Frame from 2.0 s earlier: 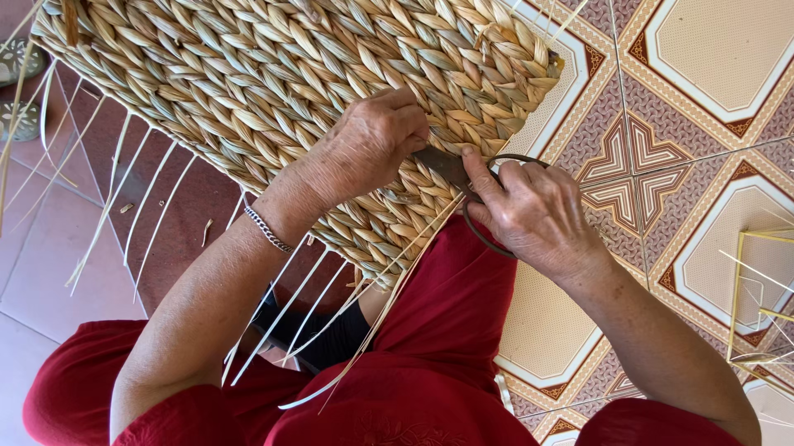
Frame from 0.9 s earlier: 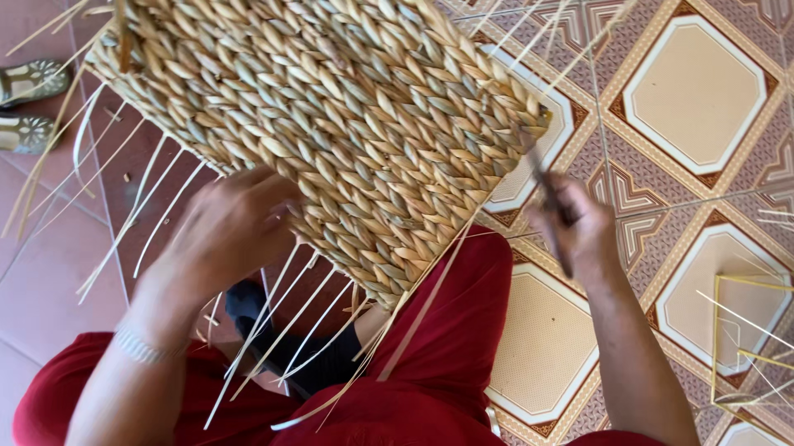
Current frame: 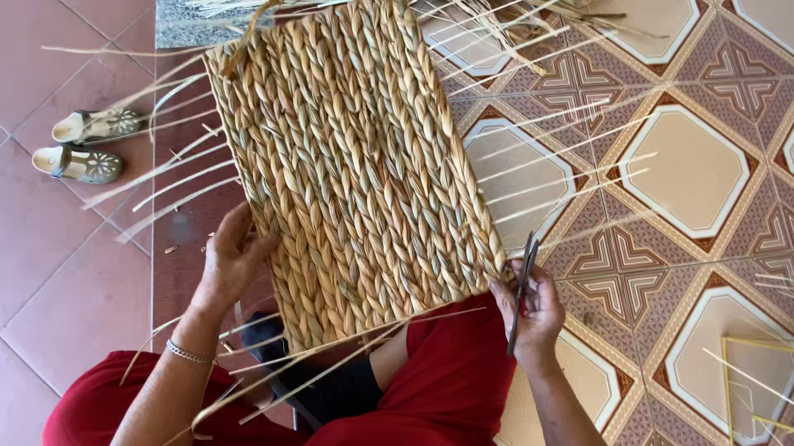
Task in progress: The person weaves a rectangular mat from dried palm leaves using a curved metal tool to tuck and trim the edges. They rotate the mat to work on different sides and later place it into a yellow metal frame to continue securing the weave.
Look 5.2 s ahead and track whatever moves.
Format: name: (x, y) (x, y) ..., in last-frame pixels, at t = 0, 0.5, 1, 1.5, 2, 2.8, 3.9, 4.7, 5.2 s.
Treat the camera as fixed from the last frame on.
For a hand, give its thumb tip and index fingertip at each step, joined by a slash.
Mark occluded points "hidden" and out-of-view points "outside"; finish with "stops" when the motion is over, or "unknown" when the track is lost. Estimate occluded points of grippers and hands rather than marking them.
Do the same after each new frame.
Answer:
woven rectangular leaf mat: (354, 167) (403, 168) stops
large dark metal scissors: (522, 285) (547, 288) (527, 282) (510, 260) (513, 266) (516, 284) (488, 278) (509, 268) (496, 267)
left hand: (276, 232)/(249, 194) (283, 246)/(292, 225) (457, 215)/(472, 207) (452, 219)/(475, 206) (450, 196)/(462, 203) (448, 237)/(446, 244) (454, 243)/(451, 238) (448, 229)/(444, 230) (448, 222)/(453, 227)
right hand: (491, 278)/(511, 259) (519, 293)/(546, 260) (507, 304)/(531, 260) (500, 278)/(513, 237) (510, 275)/(518, 238) (502, 308)/(516, 261) (475, 300)/(489, 248) (503, 294)/(499, 248) (497, 282)/(496, 241)

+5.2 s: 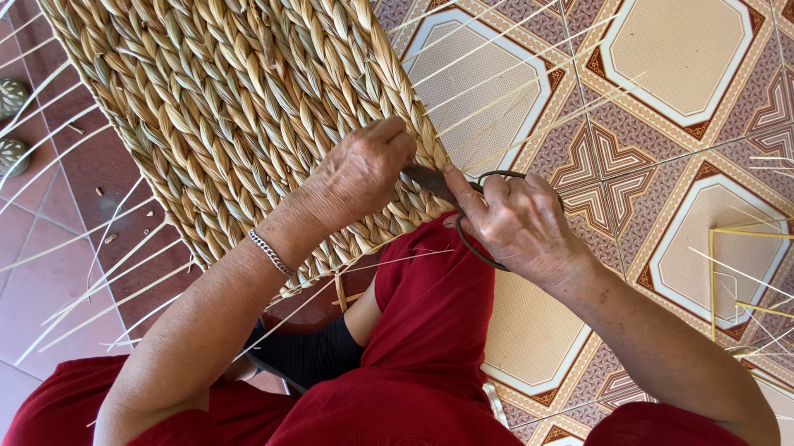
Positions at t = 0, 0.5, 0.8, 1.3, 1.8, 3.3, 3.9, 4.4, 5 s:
large dark metal scissors: (459, 196) (513, 197) (493, 209) (489, 205) (470, 199) (413, 33) (406, 21) (408, 23) (409, 30)
left hand: (397, 153)/(403, 159) (360, 159)/(372, 163) (399, 174)/(403, 178) (374, 154)/(389, 156) (155, 216)/(155, 212) outside outside outside outside
right hand: (464, 212)/(455, 167) (498, 222)/(513, 168) (493, 242)/(487, 187) (491, 234)/(484, 184) (470, 227)/(470, 174) (426, 64)/outside (415, 51)/outside (413, 57)/outside (406, 63)/outside

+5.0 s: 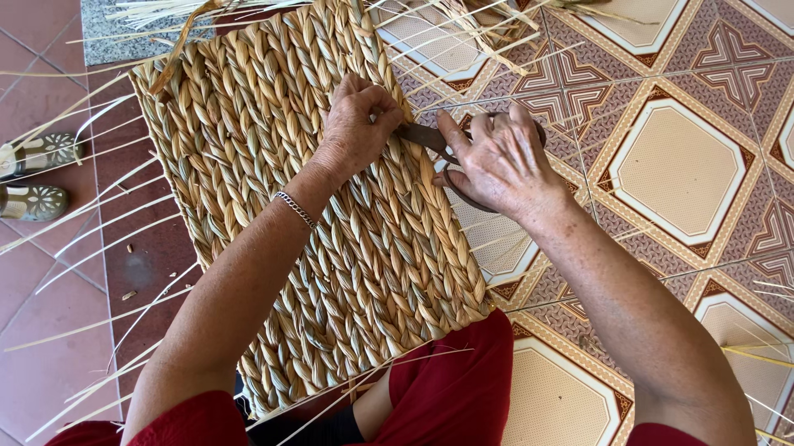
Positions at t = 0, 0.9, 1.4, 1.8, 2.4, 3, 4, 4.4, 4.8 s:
large dark metal scissors: (452, 149) (499, 171) (465, 170) (458, 168) (453, 165) (482, 165) (411, 172) (385, 166) (377, 167)
left hand: (399, 116)/(392, 117) (410, 164)/(422, 163) (416, 128)/(415, 133) (420, 131)/(416, 135) (417, 130)/(414, 133) (388, 107)/(393, 104) (322, 142)/(335, 137) (334, 134)/(332, 140) (330, 134)/(328, 141)
right hand: (445, 172)/(445, 107) (489, 204)/(503, 152) (474, 199)/(472, 149) (459, 189)/(458, 143) (438, 194)/(448, 136) (465, 203)/(473, 136) (415, 198)/(403, 147) (390, 193)/(379, 140) (380, 181)/(377, 138)

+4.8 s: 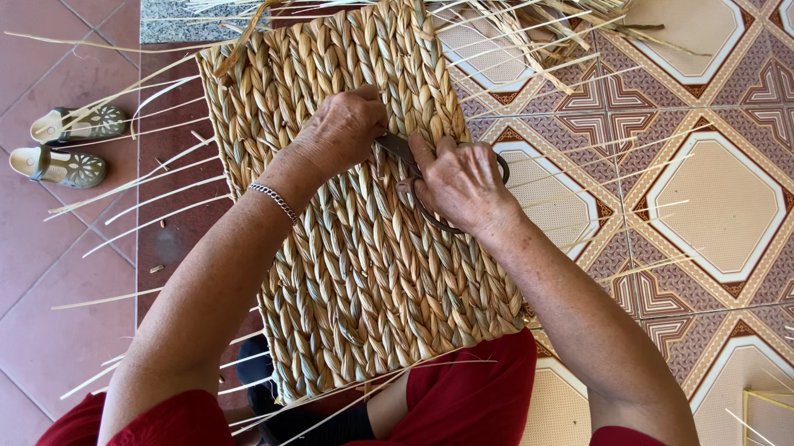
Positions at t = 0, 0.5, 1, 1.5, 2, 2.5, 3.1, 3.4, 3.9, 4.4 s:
woven rectangular leaf mat: (356, 202) (356, 202) (356, 202) (358, 205) (371, 196) (337, 161) (341, 166) (329, 241) (345, 229) (334, 233)
large dark metal scissors: (419, 161) (434, 155) (409, 152) (486, 172) (486, 160) (475, 173) (416, 287) (365, 389) (418, 414) (514, 304)
left hand: (377, 124)/(375, 131) (366, 109)/(364, 119) (373, 113)/(368, 118) (255, 155)/(272, 151) (289, 284)/(269, 254) (241, 234)/(233, 203) (169, 92)/(178, 100) (261, 106)/(257, 120) (288, 127)/(284, 118) (354, 236)/(358, 229)
right hand: (420, 175)/(423, 133) (431, 183)/(438, 130) (414, 162)/(408, 118) (466, 186)/(486, 160) (471, 168)/(484, 148) (454, 180)/(467, 155) (400, 310)/(402, 282) (343, 409)/(348, 358) outside/(404, 390) (507, 339)/(508, 277)

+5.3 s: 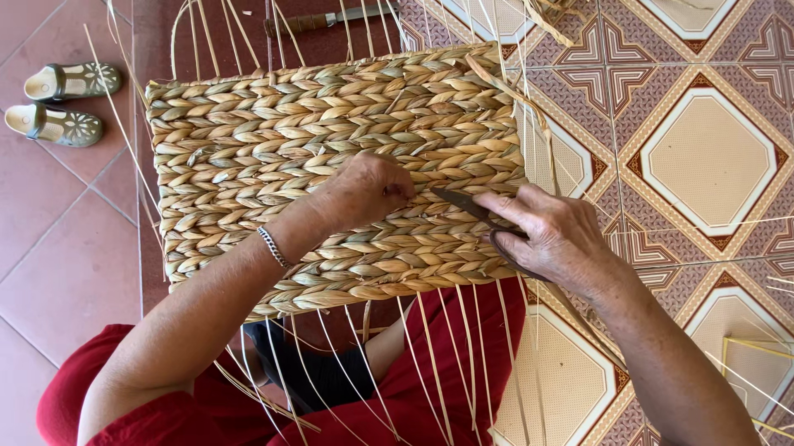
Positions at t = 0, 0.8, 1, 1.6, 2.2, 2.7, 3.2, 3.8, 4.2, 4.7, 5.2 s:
large dark metal scissors: (493, 218) (479, 225) (475, 230) (467, 235) (471, 234) (467, 240) (503, 220) (515, 176) (508, 183) (493, 190) (463, 188)
left hand: (408, 198)/(413, 196) (399, 203)/(410, 197) (405, 220)/(412, 204) (392, 227)/(414, 205) (390, 214)/(415, 201) (300, 244)/(311, 232) (315, 252)/(323, 239) (428, 149)/(423, 149) (412, 152)/(418, 152) (426, 138)/(426, 141) (428, 147)/(430, 145)
right hand: (492, 240)/(478, 202) (486, 247)/(468, 214) (486, 253)/(467, 219) (474, 254)/(457, 216) (470, 258)/(461, 222) (468, 264)/(453, 226) (485, 245)/(483, 195) (516, 202)/(514, 156) (500, 214)/(503, 165) (488, 218)/(488, 173) (462, 210)/(457, 162)

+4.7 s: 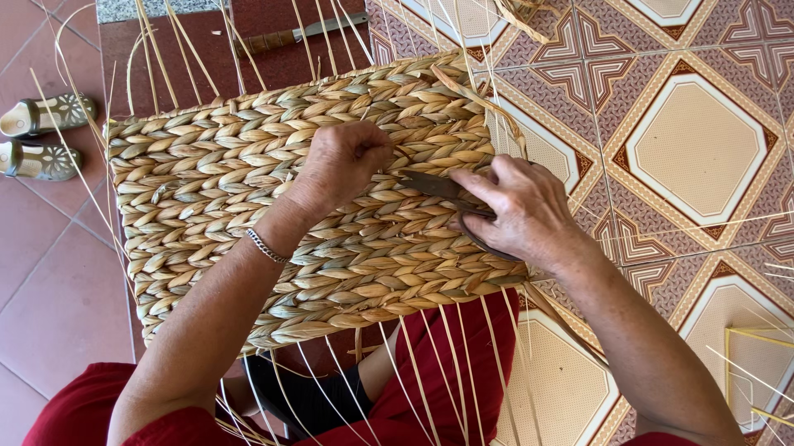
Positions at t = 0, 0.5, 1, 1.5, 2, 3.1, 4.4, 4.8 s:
large dark metal scissors: (462, 195) (432, 195) (428, 192) (462, 169) (430, 170) (431, 190) (347, 188) (349, 190)
left hand: (388, 148)/(389, 151) (388, 158)/(390, 156) (388, 162)/(389, 161) (275, 74)/(270, 56) (357, 126)/(356, 127) (267, 160)/(276, 146) (274, 168)/(283, 173) (265, 151)/(269, 160)
right hand: (460, 223)/(454, 177) (433, 217)/(423, 169) (424, 208)/(414, 161) (450, 200)/(457, 147) (431, 196)/(428, 151) (428, 225)/(427, 169) (346, 212)/(331, 162) (350, 206)/(348, 173)

